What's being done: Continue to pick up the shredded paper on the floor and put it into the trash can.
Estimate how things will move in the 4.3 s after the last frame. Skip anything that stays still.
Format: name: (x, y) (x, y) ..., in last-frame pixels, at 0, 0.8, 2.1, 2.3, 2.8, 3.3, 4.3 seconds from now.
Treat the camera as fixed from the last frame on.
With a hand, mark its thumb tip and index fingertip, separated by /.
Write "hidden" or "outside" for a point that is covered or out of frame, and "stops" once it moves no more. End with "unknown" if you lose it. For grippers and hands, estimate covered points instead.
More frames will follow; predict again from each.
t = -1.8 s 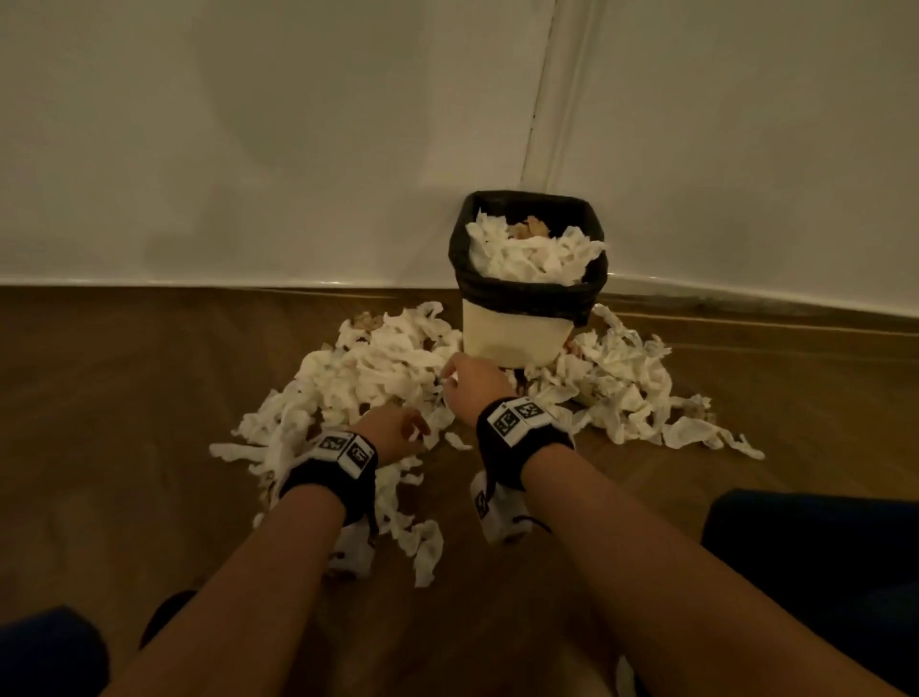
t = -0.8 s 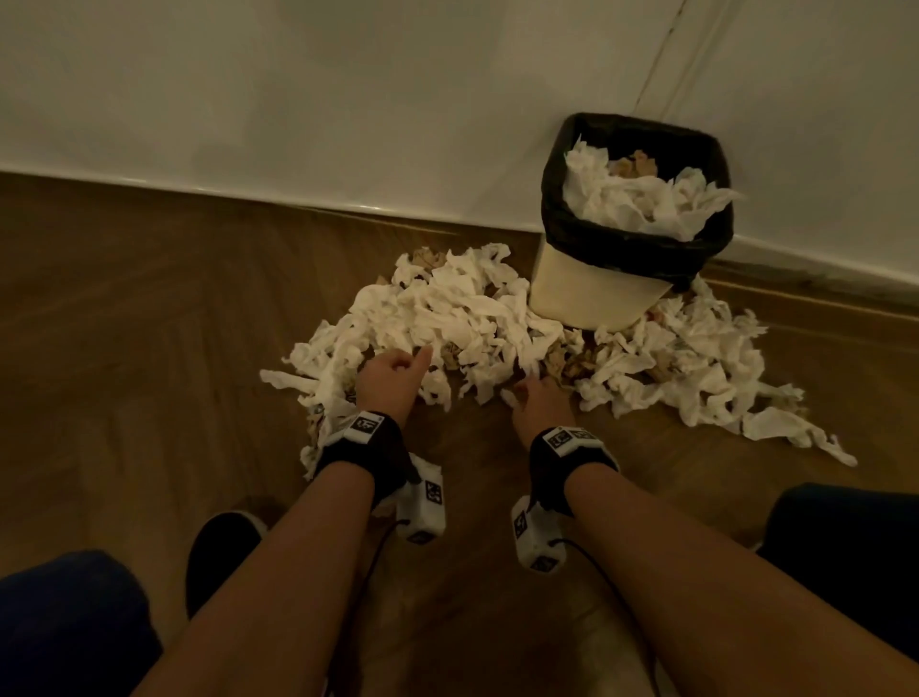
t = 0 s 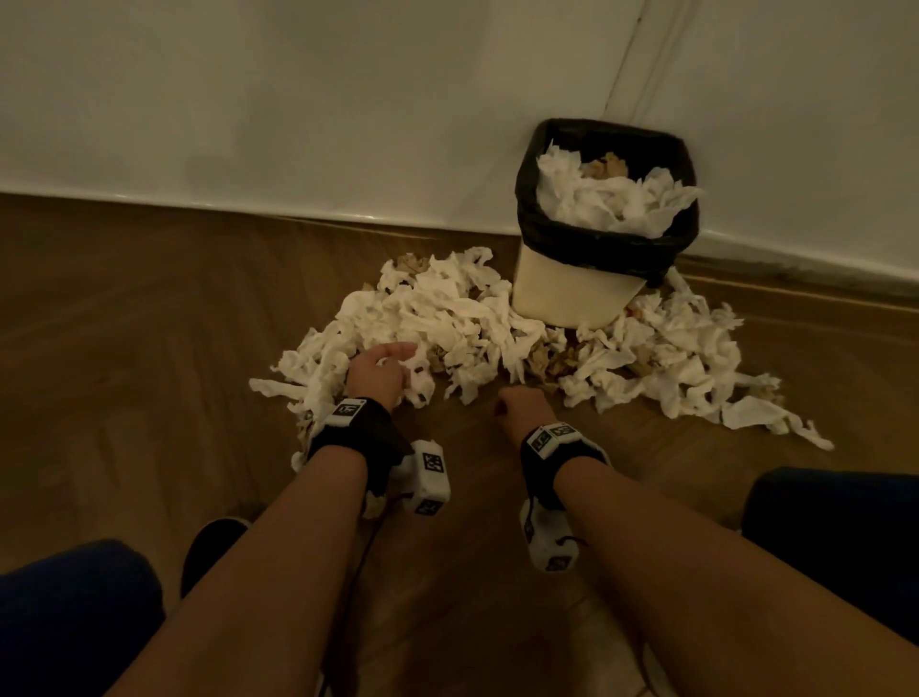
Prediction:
bunch of white paper shreds: (416, 381) outside hidden hidden hidden hidden hidden
white paper shred: hidden hidden hidden hidden (399, 469) (399, 469) (374, 426)
left hand: (390, 367)/(416, 351) (547, 5)/outside (638, 92)/(610, 79) (622, 97)/(621, 85) (460, 247)/(476, 250) (328, 422)/(339, 417) (337, 449)/(339, 453)
right hand: (501, 406)/(499, 403) (713, 91)/(717, 79) (691, 149)/(681, 145) (698, 146)/(682, 151) (588, 184)/(574, 206) (454, 379)/(451, 394) (378, 469)/(388, 460)

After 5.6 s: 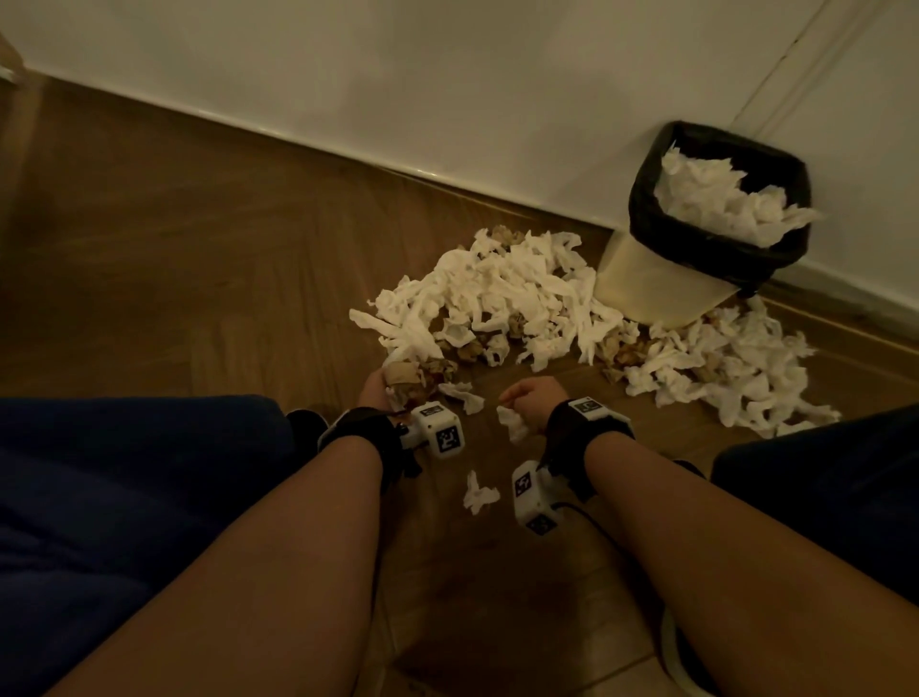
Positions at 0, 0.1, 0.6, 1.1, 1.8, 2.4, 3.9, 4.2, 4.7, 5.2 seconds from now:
white paper shred: (511, 421) (511, 421) (542, 420) (564, 412) (596, 402) (663, 314) hidden hidden hidden hidden
dark brown crumpled paper ball: hidden hidden (520, 440) (520, 440) (520, 440) (520, 440) (520, 440) (520, 440) (520, 440) (498, 442)
light brown crumpled paper ball: (404, 378) (404, 379) hidden hidden hidden hidden hidden (455, 437) (455, 437) (442, 429)
left hand: (410, 378)/(427, 378) (402, 376)/(423, 377) (393, 356)/(406, 373) (393, 376)/(407, 372) (410, 371)/(423, 375) (534, 283)/(544, 267) (732, 213)/(715, 201) (607, 221)/(611, 197) (453, 397)/(448, 381) (443, 447)/(444, 408)
right hand: (519, 405)/(496, 408) (518, 401)/(496, 406) (512, 371)/(516, 395) (552, 366)/(543, 399) (599, 413)/(581, 381) (665, 300)/(654, 295) (698, 247)/(699, 233) (725, 266)/(746, 217) (552, 400)/(538, 382) (492, 460)/(490, 424)

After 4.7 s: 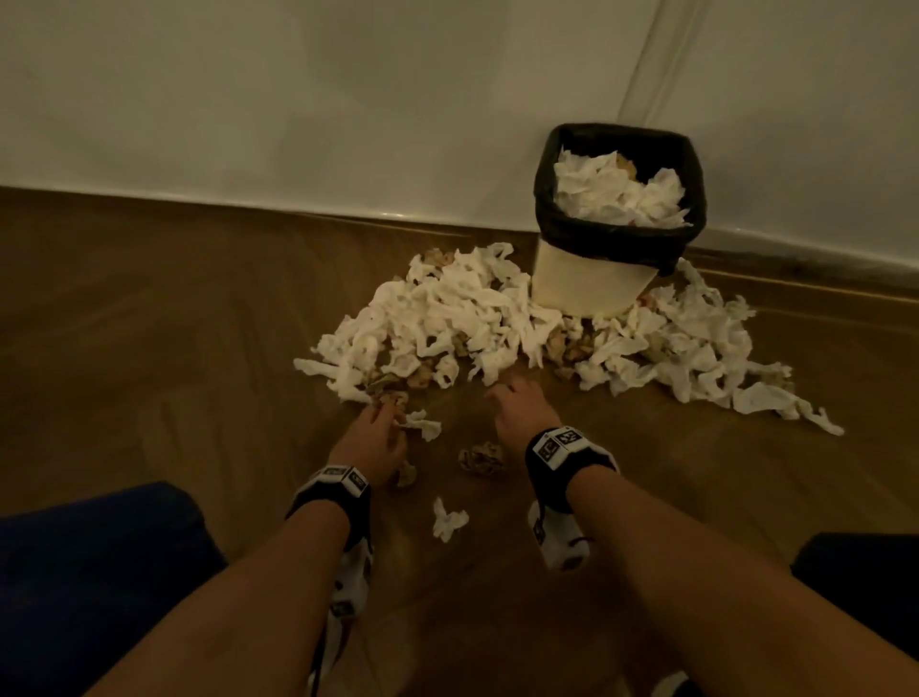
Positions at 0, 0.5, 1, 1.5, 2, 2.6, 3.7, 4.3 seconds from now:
dark brown crumpled paper ball: (481, 458) (461, 463) (488, 429) (572, 304) (676, 152) (644, 171) stops
light brown crumpled paper ball: (404, 473) (394, 463) (459, 368) (532, 260) (617, 136) (597, 152) (571, 187) (571, 187)
left hand: (404, 428)/(399, 412) (406, 479)/(402, 439) (397, 424)/(405, 378) (532, 254)/(542, 231) (627, 135)/(613, 111) (613, 139)/(599, 94) (404, 421)/(416, 405) (414, 445)/(425, 416)
right hand: (501, 412)/(486, 396) (455, 483)/(450, 446) (490, 436)/(481, 427) (620, 287)/(616, 274) (667, 161)/(685, 122) (708, 139)/(691, 128) (454, 467)/(466, 439) (448, 521)/(408, 506)

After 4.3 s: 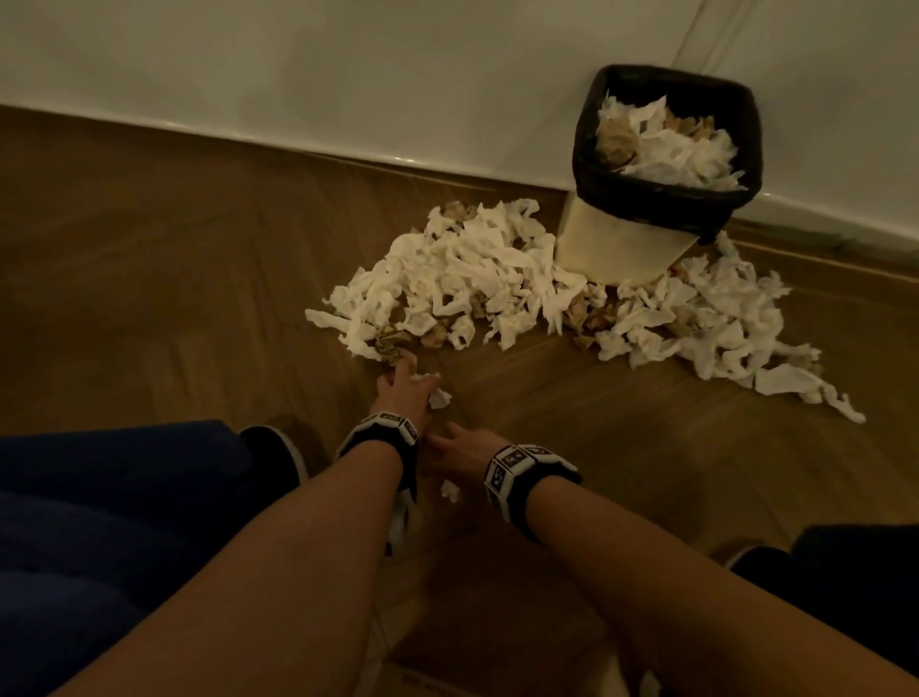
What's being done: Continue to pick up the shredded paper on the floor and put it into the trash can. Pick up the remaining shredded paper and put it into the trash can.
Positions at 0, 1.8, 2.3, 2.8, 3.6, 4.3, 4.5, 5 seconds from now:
small twisted white paper scrap: (449, 490) hidden hidden (807, 75) hidden hidden hidden hidden
small folded white paper scrap: (437, 395) hidden (565, 171) (676, 35) hidden hidden hidden hidden
small brown paper wad: (401, 356) hidden hidden (762, 56) hidden hidden hidden hidden
right hand: (458, 483)/(418, 465) (527, 388)/(526, 374) (745, 151)/(730, 132) (819, 76)/(798, 89) (770, 75)/(743, 81) (497, 284)/(496, 298) (474, 330)/(471, 333) (464, 364)/(463, 348)

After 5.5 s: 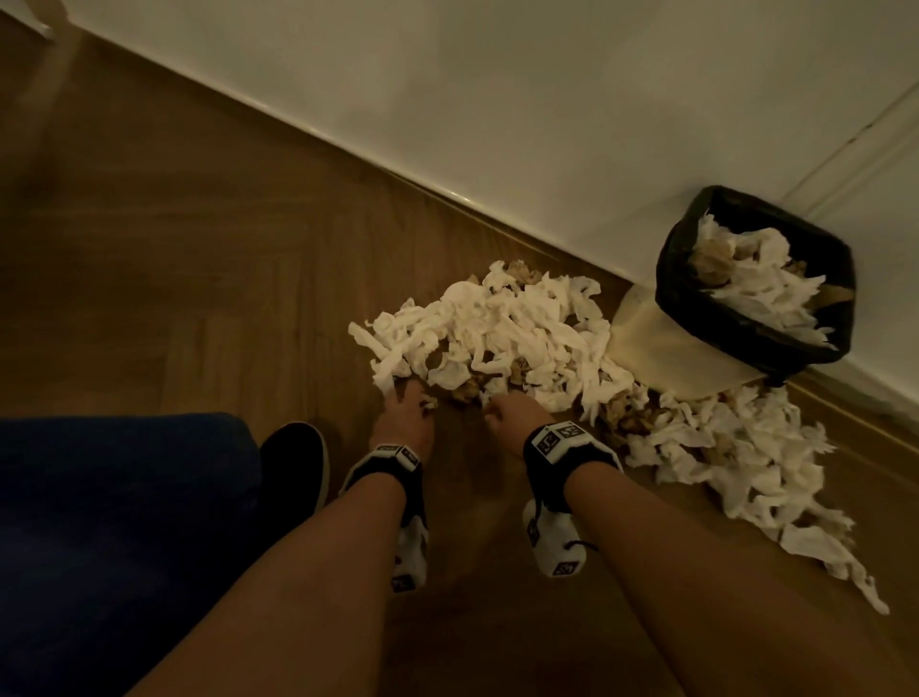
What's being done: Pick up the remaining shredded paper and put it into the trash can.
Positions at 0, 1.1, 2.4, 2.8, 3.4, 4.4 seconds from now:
ragged brown paper wad: (464, 391) hidden hidden (761, 217) (731, 214) (731, 214)
crumpled brown paper wad: hidden hidden hidden (906, 295) (810, 327) (801, 323)
left hand: (425, 407)/(420, 387) (417, 379)/(419, 417) (833, 212)/(842, 134) (829, 254)/(819, 230) (723, 242)/(725, 233) (415, 341)/(429, 330)
right hand: (488, 412)/(487, 410) (472, 417)/(475, 412) outside (918, 281)/outside (864, 284)/(851, 287) (574, 313)/(566, 323)

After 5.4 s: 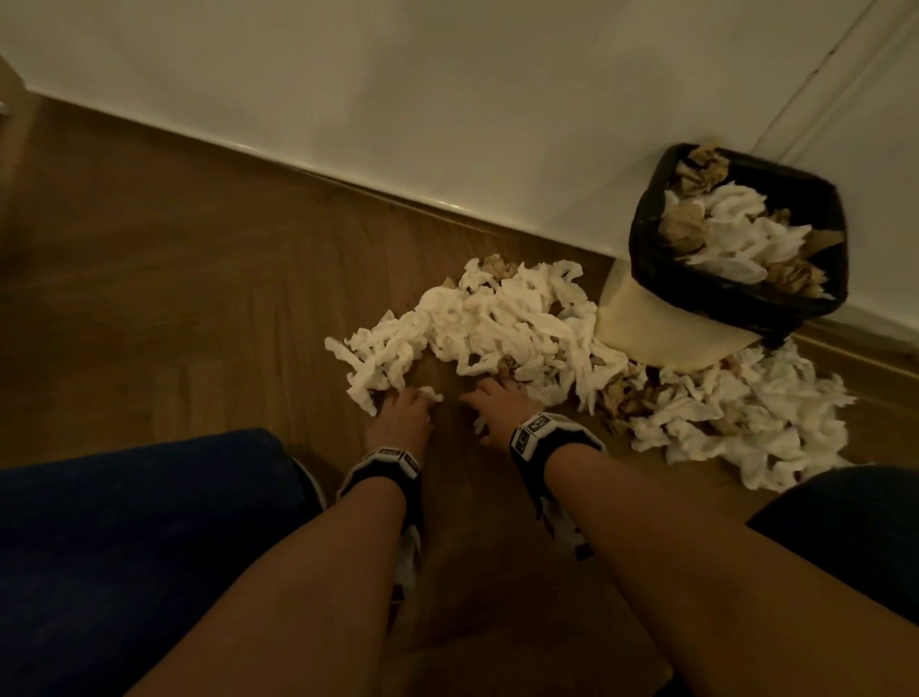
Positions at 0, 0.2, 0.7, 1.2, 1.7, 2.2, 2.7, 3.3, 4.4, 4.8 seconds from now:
crumpled white paper piece: (428, 394) (435, 415) (447, 410) (556, 343) (759, 220) hidden hidden hidden hidden hidden
narrow white paper shred: (478, 424) (482, 428) (492, 438) (627, 311) (865, 253) (838, 241) (831, 243) (823, 246) stops
bunch of white paper strips: (366, 362) (366, 362) (366, 362) (366, 362) (366, 362) (366, 362) (366, 362) hidden (361, 363) (350, 394)
left hand: (431, 416)/(430, 396) (432, 422)/(427, 420) (437, 409)/(433, 408) (552, 290)/(539, 295) (742, 221)/(771, 213) (746, 248)/(756, 244) (694, 247)/(734, 199) (421, 271)/(441, 231) (362, 404)/(369, 396) (318, 392)/(310, 381)
right hand: (483, 438)/(461, 397) (481, 438)/(467, 411) (490, 433)/(495, 417) (621, 307)/(615, 300) (882, 248)/(868, 239) (882, 248)/(861, 234) (903, 249)/(866, 214) (647, 226)/(626, 224) (458, 362)/(460, 367) (429, 375)/(424, 379)

